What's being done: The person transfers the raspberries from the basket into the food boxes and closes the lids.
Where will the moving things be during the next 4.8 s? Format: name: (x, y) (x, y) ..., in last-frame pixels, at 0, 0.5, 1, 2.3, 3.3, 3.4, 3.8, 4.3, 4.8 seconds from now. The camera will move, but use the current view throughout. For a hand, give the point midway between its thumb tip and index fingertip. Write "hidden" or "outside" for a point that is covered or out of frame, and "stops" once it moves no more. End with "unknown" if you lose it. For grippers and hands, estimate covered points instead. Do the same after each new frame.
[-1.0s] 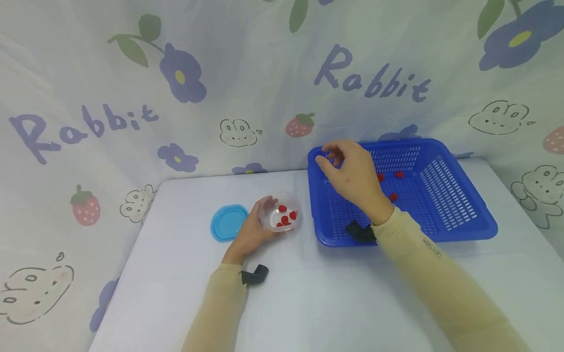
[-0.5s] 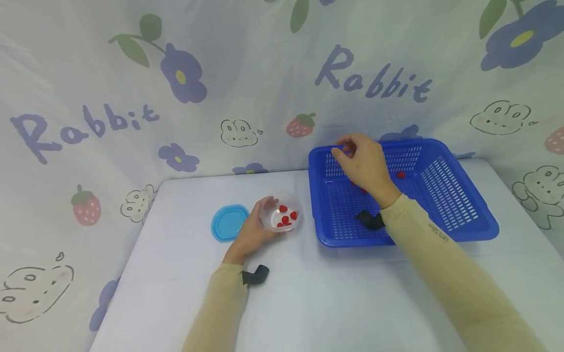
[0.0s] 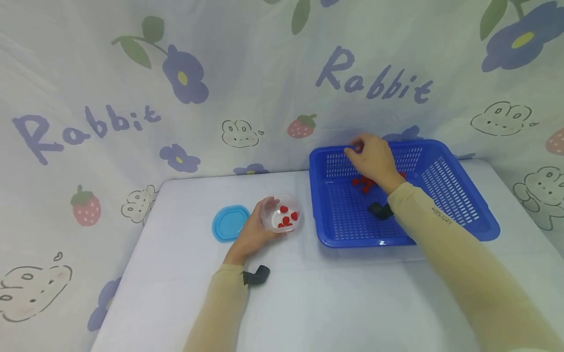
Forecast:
red raspberry: (356, 182) (356, 182) (356, 182) (355, 182) (352, 176) (351, 173) (348, 166) (343, 165) (334, 171)
right hand: (340, 147) (347, 160) (346, 174) (349, 185) (345, 177) (344, 175) (339, 169) (333, 168) (325, 175)

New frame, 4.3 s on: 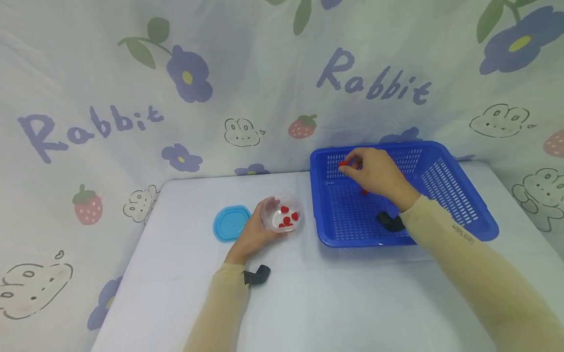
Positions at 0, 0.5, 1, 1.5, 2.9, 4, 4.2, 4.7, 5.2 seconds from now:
red raspberry: (343, 164) (334, 170) (323, 181) (304, 195) (278, 203) (275, 207) (276, 207) (276, 207) (277, 213)
right hand: (333, 168) (325, 174) (314, 185) (294, 200) (268, 206) stops

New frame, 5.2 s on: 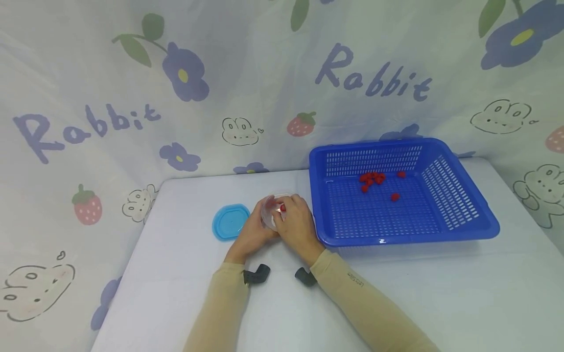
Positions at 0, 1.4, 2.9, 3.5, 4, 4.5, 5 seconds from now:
right hand: (267, 207) (256, 209) (303, 179) (325, 159) (338, 149) (343, 154) (349, 164)

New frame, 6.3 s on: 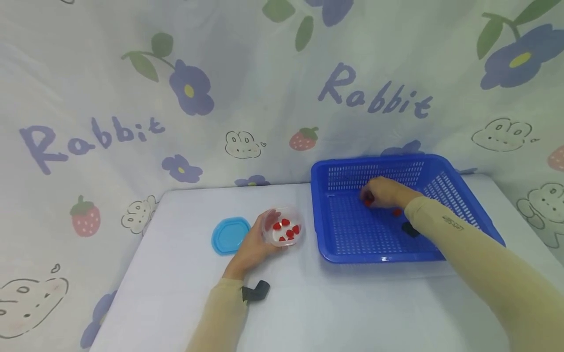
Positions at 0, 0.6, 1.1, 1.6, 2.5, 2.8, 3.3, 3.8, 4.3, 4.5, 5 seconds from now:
red raspberry: (367, 202) (364, 200) (356, 193) (351, 187) (343, 189) (342, 189) (329, 194) (315, 204) (298, 214) (292, 216) (278, 220)
right hand: (358, 204) (357, 204) (348, 197) (344, 192) (336, 194) (334, 194) (321, 201) (306, 208) (289, 219) (283, 220) (267, 223)

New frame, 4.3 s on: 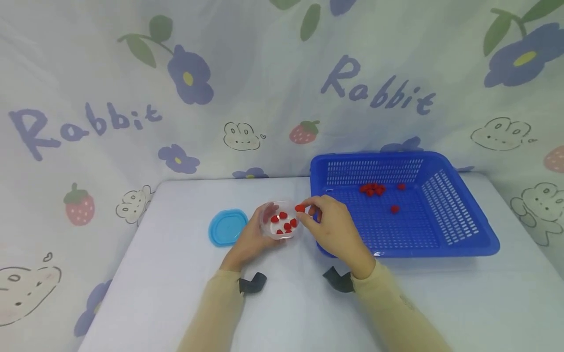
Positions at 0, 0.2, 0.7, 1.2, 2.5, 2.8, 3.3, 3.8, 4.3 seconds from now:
red raspberry: (300, 208) (293, 210) (277, 214) (267, 220) (278, 214) (278, 216) (279, 218) (278, 220) hidden
right hand: (289, 213) (282, 214) (266, 217) (256, 221) (270, 214) (270, 216) (270, 216) (265, 217) (254, 219)

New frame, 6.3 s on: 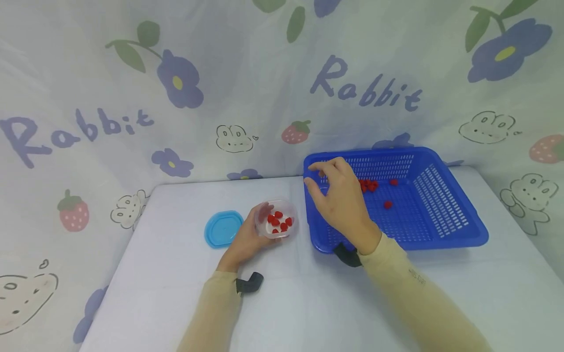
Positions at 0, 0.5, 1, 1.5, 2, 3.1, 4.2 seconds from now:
right hand: (299, 175) (317, 162) (331, 157) (336, 162) (344, 168) (348, 183) (351, 189)

